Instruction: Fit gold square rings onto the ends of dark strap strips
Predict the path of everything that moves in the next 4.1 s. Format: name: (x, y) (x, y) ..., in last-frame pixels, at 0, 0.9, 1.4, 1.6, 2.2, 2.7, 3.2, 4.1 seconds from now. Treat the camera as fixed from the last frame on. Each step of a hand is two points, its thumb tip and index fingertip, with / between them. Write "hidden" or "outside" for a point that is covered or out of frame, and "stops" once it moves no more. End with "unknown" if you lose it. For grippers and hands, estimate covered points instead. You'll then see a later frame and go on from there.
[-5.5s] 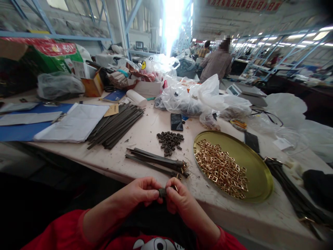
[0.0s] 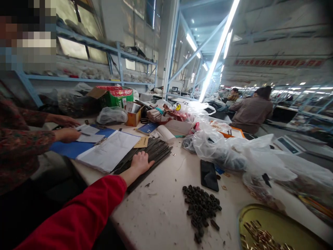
dark strap strip: hidden hidden outside outside (189, 249) outside outside outside
left hand: (154, 160)/(146, 157) (164, 159)/(162, 158) outside outside outside outside outside outside

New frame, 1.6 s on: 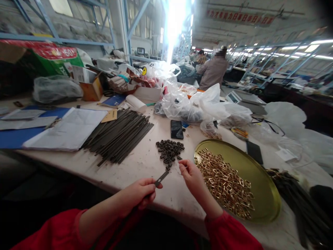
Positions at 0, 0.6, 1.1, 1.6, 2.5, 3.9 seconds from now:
dark strap strip: (159, 181) (156, 175) (161, 183) (165, 191) (163, 187) (163, 199)
small dark keeper loop: hidden hidden (178, 183) (177, 189) (169, 192) (168, 194)
left hand: (159, 187)/(162, 188) (156, 180)/(160, 179) (161, 186)/(166, 188) (163, 199)/(169, 194) (168, 194)/(167, 197) (161, 204)/(161, 217)
right hand: (179, 165)/(177, 165) (174, 160)/(175, 162) (173, 184)/(175, 183) (175, 192)/(177, 189) (168, 195)/(171, 197) (170, 195)/(169, 199)

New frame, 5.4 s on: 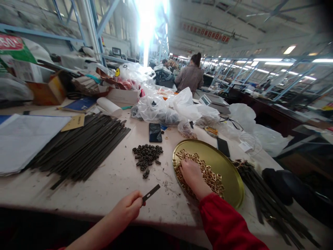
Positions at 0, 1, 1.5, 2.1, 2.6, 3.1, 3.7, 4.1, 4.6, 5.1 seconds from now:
dark strap strip: (148, 195) (130, 197) (133, 196) (130, 200) (83, 195) (9, 201) outside outside outside outside
gold square buckle ring: hidden (135, 215) (137, 203) (137, 202) (100, 193) (22, 195) (4, 183) outside outside outside
left hand: (142, 199)/(142, 206) (137, 204)/(130, 211) (137, 207)/(133, 213) (136, 210)/(132, 216) (93, 200)/(93, 204) (12, 200)/(22, 202) outside/(3, 193) outside outside outside
right hand: (183, 166)/(181, 167) (135, 210)/(135, 212) (139, 204)/(139, 204) (139, 209)/(140, 203) (97, 204)/(97, 205) (12, 199)/(22, 200) (4, 190)/(4, 192) outside outside outside

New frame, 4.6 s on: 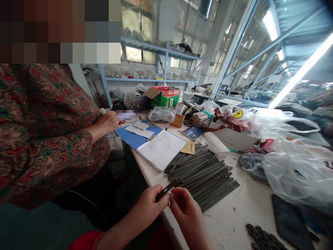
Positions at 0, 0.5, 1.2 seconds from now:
dark strap strip: (165, 190) (167, 190) (163, 209)
gold square buckle ring: (170, 197) (176, 193) (171, 211)
left hand: (170, 197)/(169, 202) (165, 195)/(165, 206) (169, 214)/(171, 212)
right hand: (170, 198)/(171, 195) (179, 194)/(179, 187) (174, 208)/(175, 217)

